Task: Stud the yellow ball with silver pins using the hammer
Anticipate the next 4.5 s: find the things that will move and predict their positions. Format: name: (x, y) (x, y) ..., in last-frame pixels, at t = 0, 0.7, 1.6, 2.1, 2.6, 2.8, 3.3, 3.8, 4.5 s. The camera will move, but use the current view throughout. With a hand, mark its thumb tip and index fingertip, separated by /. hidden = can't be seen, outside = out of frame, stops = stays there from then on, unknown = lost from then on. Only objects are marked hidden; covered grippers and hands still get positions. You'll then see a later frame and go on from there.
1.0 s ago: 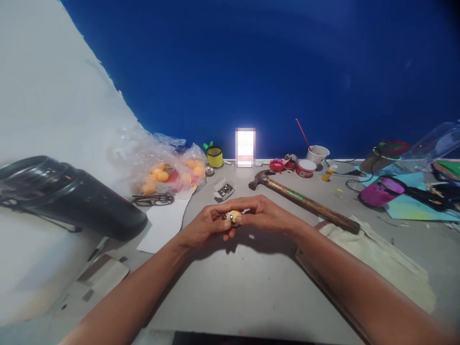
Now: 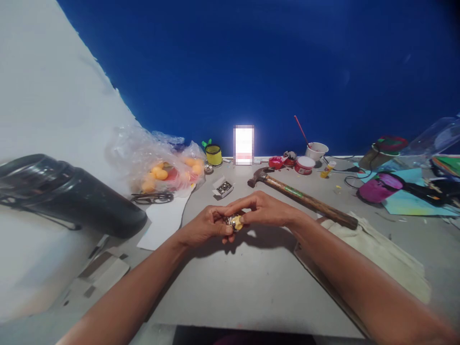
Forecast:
yellow ball studded with silver pins: (235, 222) (233, 219) (230, 209) (226, 207) stops
left hand: (237, 233)/(242, 225) (234, 228)/(244, 213) (236, 216)/(234, 205) (233, 214)/(229, 201) stops
right hand: (240, 225)/(222, 221) (237, 225)/(222, 213) (224, 188)/(220, 184) (227, 189)/(223, 185) (224, 187)/(218, 186) (226, 183)/(219, 184) (226, 186)/(223, 185) (225, 189)/(219, 187) (227, 183)/(221, 182)

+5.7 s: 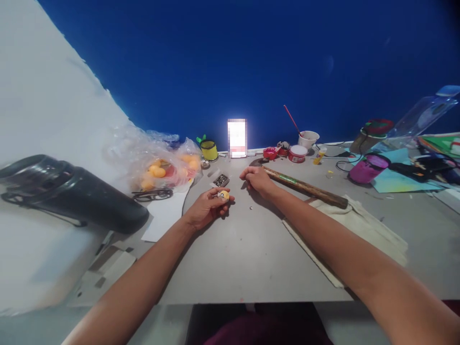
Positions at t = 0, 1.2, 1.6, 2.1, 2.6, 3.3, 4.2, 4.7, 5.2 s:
silver pin: hidden (238, 180) (236, 182) (232, 189) (231, 190) (226, 194) hidden hidden hidden
left hand: (230, 200)/(228, 192) (231, 202)/(229, 193) (230, 202)/(228, 192) (228, 203)/(229, 190) (231, 201)/(227, 189) (227, 203)/(225, 196) (224, 203)/(222, 204) (226, 203)/(221, 205) (223, 207)/(220, 207)
right hand: (247, 179)/(239, 179) (239, 184)/(238, 181) (237, 183)/(235, 182) (233, 190)/(233, 190) (229, 191)/(232, 191) (227, 195)/(229, 194) (220, 202)/(221, 203) (220, 203)/(220, 202) (222, 203)/(225, 202)

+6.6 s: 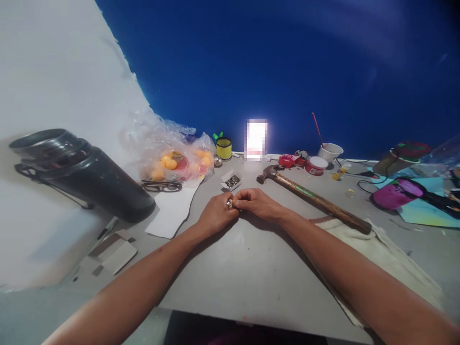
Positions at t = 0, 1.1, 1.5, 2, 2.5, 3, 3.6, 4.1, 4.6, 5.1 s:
silver pin: (263, 216) (263, 216) (263, 216) (263, 216) (263, 216) hidden hidden hidden (252, 193) hidden
left hand: (234, 210)/(230, 209) (232, 205)/(231, 205) (235, 206)/(232, 207) (246, 207)/(239, 203) (245, 210)/(240, 203) (245, 209)/(241, 196) (235, 204)/(237, 192) (243, 211)/(242, 197) (243, 209)/(242, 197) (243, 206)/(236, 201)
right hand: (231, 204)/(236, 209) (231, 202)/(232, 205) (230, 202)/(234, 204) (247, 179)/(251, 186) (272, 179)/(276, 174) (265, 222)/(260, 217) (256, 201)/(256, 202) (253, 202)/(254, 202) (250, 195)/(252, 195) (238, 203)/(240, 204)

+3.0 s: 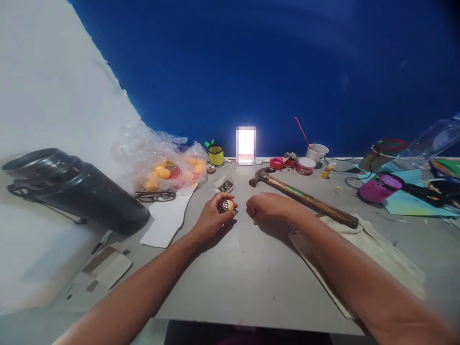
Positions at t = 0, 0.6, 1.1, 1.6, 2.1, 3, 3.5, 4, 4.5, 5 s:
left hand: (238, 213)/(234, 201) (227, 209)/(229, 197) (235, 215)/(234, 202) stops
right hand: (259, 225)/(253, 220) (249, 205)/(248, 205) (245, 206)/(246, 206) (242, 199)/(244, 199) (229, 208)/(232, 209) stops

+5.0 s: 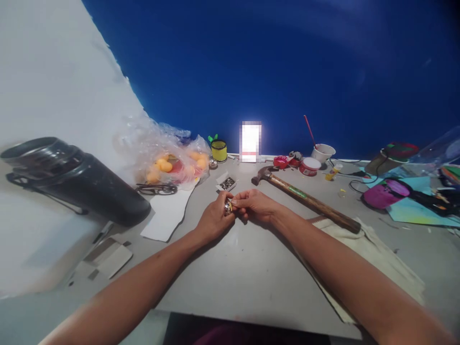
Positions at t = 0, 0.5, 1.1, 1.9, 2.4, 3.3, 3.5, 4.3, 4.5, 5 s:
yellow ball studded with silver pins: (229, 206) (228, 207) (227, 205) (227, 203) (226, 206) (202, 245) (211, 225) (226, 191) (225, 193) (229, 199)
left hand: (237, 211)/(233, 201) (234, 213)/(233, 200) (233, 209)/(231, 196) (234, 207)/(229, 193) (232, 210)/(232, 201) (231, 251)/(236, 237) unknown
right hand: (229, 204)/(235, 208) (230, 206)/(232, 204) (236, 199)/(238, 196) (232, 199)/(234, 200) (232, 201)/(235, 201) (232, 202)/(235, 201) (233, 203)/(236, 202) (236, 196)/(239, 197) (242, 190)/(243, 188) (240, 191)/(241, 186)

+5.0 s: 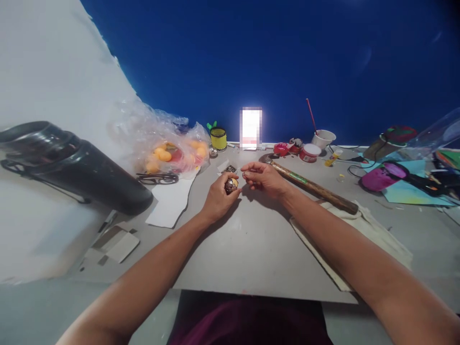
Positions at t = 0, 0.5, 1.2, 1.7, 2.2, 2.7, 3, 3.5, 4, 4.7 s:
silver pin: (244, 174) (239, 185) (239, 183) (240, 180) (238, 181) (239, 178) (239, 177) (240, 175) (237, 183) hidden
left hand: (240, 190)/(238, 181) (240, 191)/(238, 182) (239, 192)/(237, 185) (238, 191)/(237, 184) (239, 192)/(239, 185) (237, 183)/(235, 186) (236, 181)/(233, 185) (238, 189)/(238, 179) (238, 193)/(238, 183) (240, 196)/(238, 186)
right hand: (243, 176)/(243, 172) (238, 185)/(239, 185) (238, 185)/(239, 183) (238, 183)/(240, 183) (238, 183)/(239, 183) (237, 184)/(236, 182) (235, 184)/(233, 183) (240, 176)/(241, 177) (237, 184)/(235, 185) (235, 188)/(236, 189)

